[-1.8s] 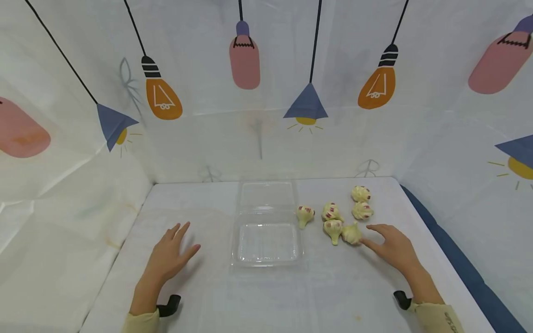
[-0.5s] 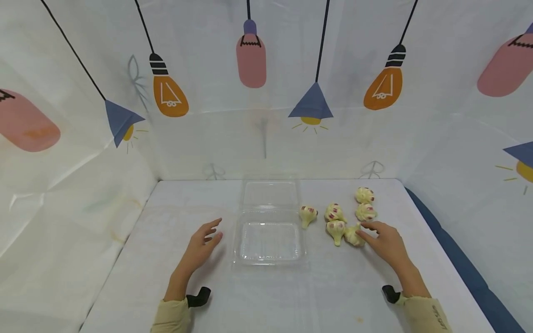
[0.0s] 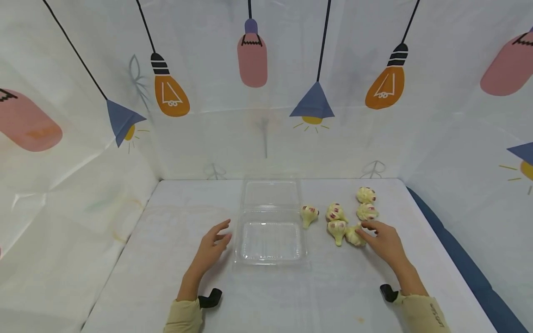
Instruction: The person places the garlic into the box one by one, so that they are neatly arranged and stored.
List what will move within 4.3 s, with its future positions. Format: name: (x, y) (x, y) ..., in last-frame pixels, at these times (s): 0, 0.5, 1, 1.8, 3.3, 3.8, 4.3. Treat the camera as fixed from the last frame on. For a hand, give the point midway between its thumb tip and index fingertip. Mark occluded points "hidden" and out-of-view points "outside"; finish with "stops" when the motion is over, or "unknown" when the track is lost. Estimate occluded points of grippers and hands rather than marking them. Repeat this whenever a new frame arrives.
garlic bulb: (355, 236) (355, 236) (355, 236) (354, 235) (322, 219) (303, 219) (286, 220)
right hand: (362, 230) (361, 229) (361, 228) (362, 229) (331, 217) (311, 215) (292, 215)

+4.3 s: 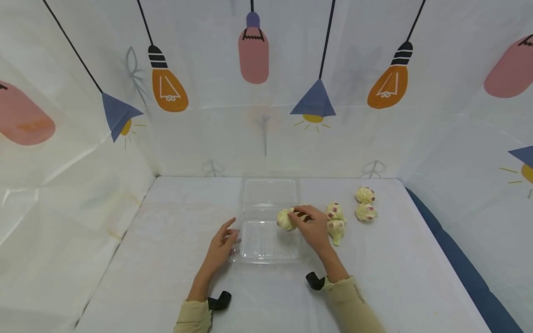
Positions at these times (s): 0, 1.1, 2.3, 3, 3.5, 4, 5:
garlic bulb: (286, 220) (257, 222) (248, 224) stops
right hand: (291, 215) (258, 216) (248, 218) stops

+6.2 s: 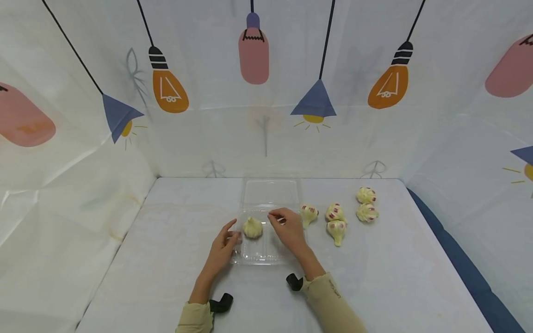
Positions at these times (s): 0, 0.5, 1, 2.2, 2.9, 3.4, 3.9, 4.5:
right hand: (269, 217) (286, 221) (312, 229) (345, 237) (344, 241) (342, 242) (342, 236) (337, 223)

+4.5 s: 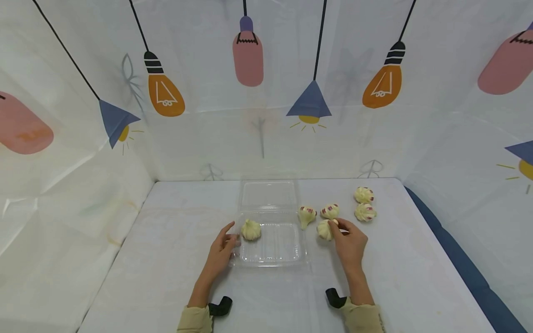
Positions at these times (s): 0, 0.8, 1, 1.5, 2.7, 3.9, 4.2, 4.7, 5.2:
garlic bulb: (326, 229) (305, 228) (301, 228) (284, 234) (264, 242) (252, 249) (251, 250) (249, 251) (247, 251)
right hand: (334, 223) (311, 221) (305, 220) (287, 225) (265, 233) (250, 241) (249, 243) (245, 245) (244, 245)

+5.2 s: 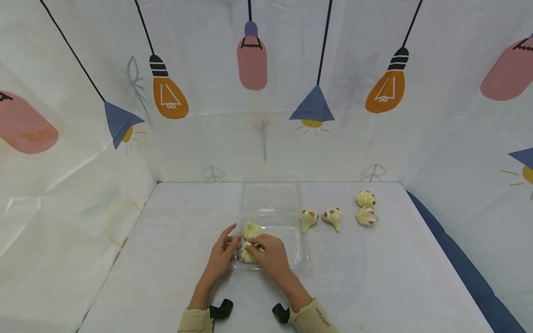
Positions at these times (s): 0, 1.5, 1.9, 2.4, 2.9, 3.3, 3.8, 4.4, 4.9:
right hand: (246, 248) (245, 251) (245, 251) (246, 251) (251, 246) (265, 240) (289, 235) (322, 227) (340, 225)

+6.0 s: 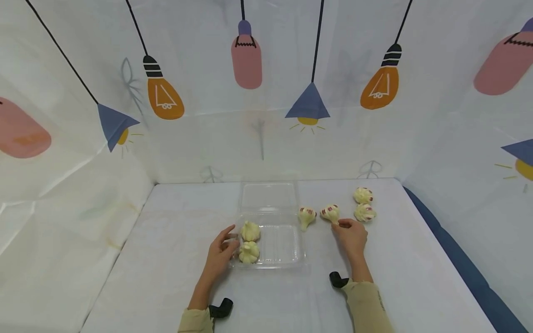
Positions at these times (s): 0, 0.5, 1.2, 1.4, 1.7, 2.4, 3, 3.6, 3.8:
garlic bulb: (331, 214) (330, 214) (329, 212) (328, 211) (330, 209) (314, 213) (299, 217) (287, 219) (285, 221)
right hand: (339, 226) (339, 226) (341, 222) (342, 214) (344, 208) (325, 203) (308, 208) (293, 209) (290, 211)

